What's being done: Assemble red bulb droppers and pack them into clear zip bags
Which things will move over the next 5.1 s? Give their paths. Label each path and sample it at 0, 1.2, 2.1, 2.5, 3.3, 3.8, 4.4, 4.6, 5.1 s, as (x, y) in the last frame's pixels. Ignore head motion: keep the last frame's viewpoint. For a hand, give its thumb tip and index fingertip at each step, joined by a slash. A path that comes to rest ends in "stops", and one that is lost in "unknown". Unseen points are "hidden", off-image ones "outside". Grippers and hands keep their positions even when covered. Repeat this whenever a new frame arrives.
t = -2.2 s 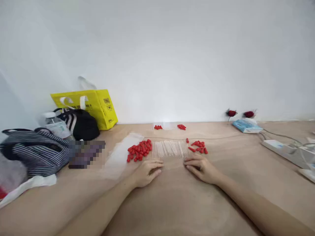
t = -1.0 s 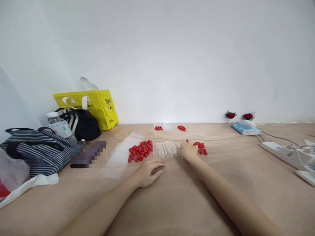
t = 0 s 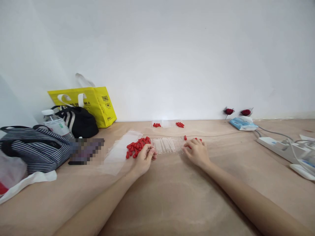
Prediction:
red rubber bulb: hidden (173, 155) (173, 158) (174, 162) (177, 160) (177, 161) (180, 156) (179, 151) (179, 149)
clear dropper tube: (152, 150) (166, 156) (168, 158) (169, 161) (169, 161) (169, 162) (170, 158) (170, 155) (171, 155)
left hand: (155, 150)/(155, 152) (162, 157)/(165, 158) (165, 160)/(169, 159) (166, 162)/(170, 162) (167, 162)/(166, 164) (168, 162)/(166, 166) (166, 160)/(167, 160) (166, 159)/(167, 160) (167, 159)/(168, 163)
right hand: (183, 149)/(185, 149) (177, 158)/(174, 156) (172, 161)/(168, 160) (172, 163)/(168, 163) (174, 163)/(173, 161) (172, 163)/(172, 166) (175, 159)/(175, 154) (176, 157)/(177, 151) (175, 154)/(176, 153)

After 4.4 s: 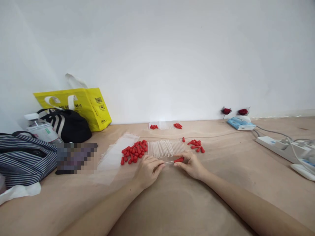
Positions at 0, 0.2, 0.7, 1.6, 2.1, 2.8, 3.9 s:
red rubber bulb: (179, 160) (178, 156) (178, 153) hidden hidden (190, 143) (190, 143)
clear dropper tube: (168, 163) (168, 160) (169, 160) (189, 150) hidden hidden hidden
left hand: (165, 165)/(166, 165) (164, 164)/(165, 165) (165, 165)/(166, 168) (163, 167)/(166, 165) (162, 165)/(164, 163) (174, 147)/(166, 148) (157, 162)/(158, 161)
right hand: (174, 164)/(173, 158) (175, 161)/(176, 155) (174, 159)/(175, 157) (185, 139)/(188, 139) (184, 140)/(186, 141) (187, 155)/(190, 159) (178, 158)/(176, 157)

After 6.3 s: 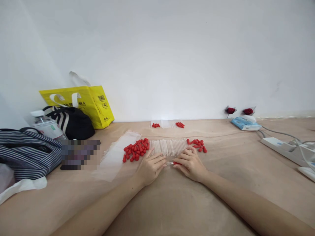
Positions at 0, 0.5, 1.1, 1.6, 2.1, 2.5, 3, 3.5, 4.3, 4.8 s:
red rubber bulb: (176, 163) (176, 165) (176, 162) (188, 138) (189, 139) (189, 142) stops
clear dropper tube: (169, 163) (168, 165) (168, 163) (186, 151) (194, 150) (193, 151) (193, 151) hidden hidden hidden
left hand: (166, 164)/(169, 162) (165, 165)/(167, 169) (165, 164)/(167, 166) (166, 166)/(169, 158) (165, 164)/(166, 165) (165, 165)/(166, 166) (164, 164)/(165, 164) (157, 147)/(153, 146) (158, 145)/(152, 145) (160, 167)/(160, 170)
right hand: (174, 166)/(172, 162) (173, 167)/(172, 167) (174, 166)/(172, 162) (186, 137)/(186, 133) (187, 138)/(189, 138) (193, 139)/(193, 141) (196, 138)/(196, 140) (183, 162)/(182, 163) (182, 162)/(181, 163) (181, 165)/(179, 164)

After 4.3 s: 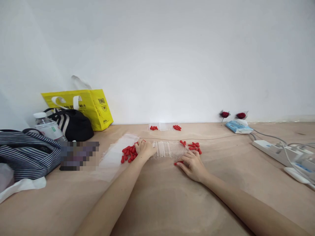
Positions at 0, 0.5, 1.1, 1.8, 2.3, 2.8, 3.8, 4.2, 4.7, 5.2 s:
red rubber bulb: (177, 164) (176, 164) (173, 165) (173, 164) (173, 166) (173, 169) (172, 168) (174, 164) (174, 167) (174, 167)
left hand: (155, 147)/(150, 147) (157, 168)/(157, 170) (163, 167)/(166, 169) (162, 166)/(165, 167) (162, 166)/(165, 167) (162, 168)/(166, 170) (162, 169)/(165, 172) (162, 166)/(165, 165) (162, 167)/(164, 169) (162, 167)/(164, 170)
right hand: (178, 163)/(177, 164) (176, 166)/(175, 165) (173, 166)/(173, 167) (172, 165)/(169, 168) (171, 167)/(170, 170) (170, 172)/(170, 172) (168, 171)/(167, 172) (170, 166)/(170, 166) (171, 168)/(169, 169) (171, 169)/(170, 169)

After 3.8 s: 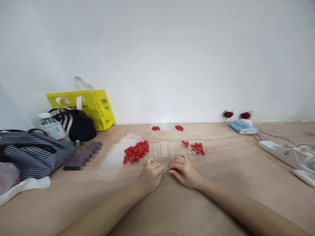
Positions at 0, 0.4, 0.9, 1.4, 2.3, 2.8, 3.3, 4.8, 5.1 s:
red rubber bulb: (174, 169) (177, 165) (176, 167) (177, 168) (192, 135) (188, 141) (190, 141) hidden hidden
clear dropper tube: (167, 169) (168, 165) (168, 168) (169, 168) (184, 157) (190, 152) (192, 153) (193, 157) (193, 157)
left hand: (164, 169)/(167, 172) (164, 167)/(168, 166) (164, 168)/(167, 170) (165, 168)/(167, 170) (166, 167)/(167, 168) (165, 167)/(167, 170) (165, 167)/(166, 171) (157, 149)/(154, 148) (157, 147)/(154, 150)
right hand: (170, 172)/(170, 172) (173, 167)/(173, 167) (173, 169)/(172, 169) (173, 170)/(173, 170) (191, 136)/(190, 136) (185, 143)/(188, 140) (190, 143)/(191, 139) (197, 143)/(197, 142) (197, 143)/(196, 144)

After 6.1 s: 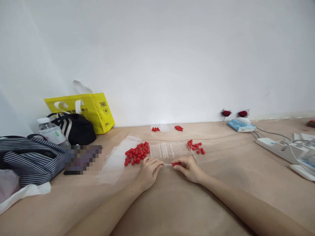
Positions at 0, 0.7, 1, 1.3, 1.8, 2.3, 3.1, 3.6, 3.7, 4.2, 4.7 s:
red rubber bulb: (176, 164) (176, 165) (176, 166) (177, 167) (175, 169) (177, 165) (176, 165) (176, 167) (176, 168) (179, 159) (184, 136)
clear dropper tube: (167, 165) (169, 165) (169, 166) (169, 167) (168, 168) (168, 166) (169, 167) (169, 168) (169, 168) (170, 163) (185, 148)
left hand: (161, 165)/(165, 167) (160, 166)/(168, 165) (158, 168)/(167, 166) (159, 169)/(168, 167) (162, 169)/(169, 170) (164, 167)/(167, 167) (164, 168)/(165, 171) (164, 168)/(165, 170) (163, 168)/(165, 171) (165, 166)/(167, 171) (167, 167)/(168, 160)
right hand: (174, 166)/(171, 166) (174, 167)/(172, 168) (174, 168)/(172, 169) (174, 170)/(172, 171) (171, 171)/(170, 172) (174, 167)/(173, 166) (176, 167)/(178, 169) (176, 170)/(176, 171) (176, 170)/(176, 171) (173, 160)/(176, 159) (181, 141)/(181, 138)

